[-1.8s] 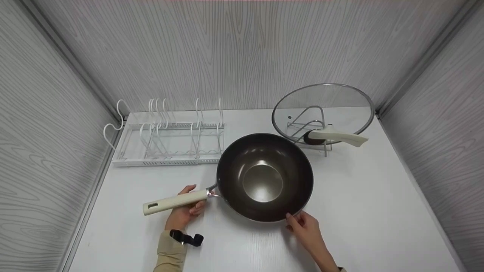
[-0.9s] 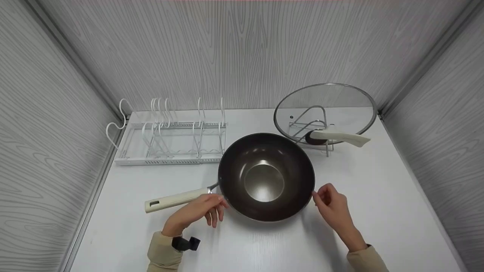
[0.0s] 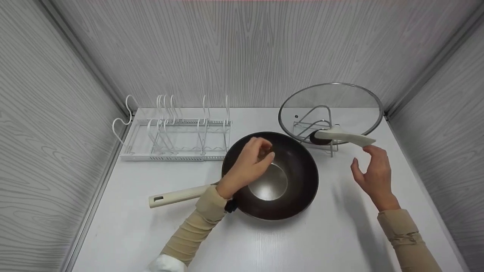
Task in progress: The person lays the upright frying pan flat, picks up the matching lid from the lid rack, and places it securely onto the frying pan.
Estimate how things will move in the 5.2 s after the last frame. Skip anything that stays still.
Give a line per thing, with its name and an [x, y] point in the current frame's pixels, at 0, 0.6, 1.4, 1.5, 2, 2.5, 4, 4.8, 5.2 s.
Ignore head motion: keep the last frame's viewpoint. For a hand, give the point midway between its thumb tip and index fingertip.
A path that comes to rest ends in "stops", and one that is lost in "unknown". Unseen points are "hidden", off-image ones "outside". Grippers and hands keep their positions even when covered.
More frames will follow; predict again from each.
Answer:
glass lid with cream handle: [330, 114] [330, 114] [330, 114] [331, 114] [331, 114] [331, 114] [361, 94] [391, 96] [394, 102]
left hand: [270, 147] [289, 131] [305, 133] [306, 134] [305, 133] [305, 133] [304, 135] [305, 132] [302, 129]
right hand: [357, 149] [350, 137] [339, 132] [338, 132] [338, 128] [337, 127] [364, 114] [388, 124] [394, 133]

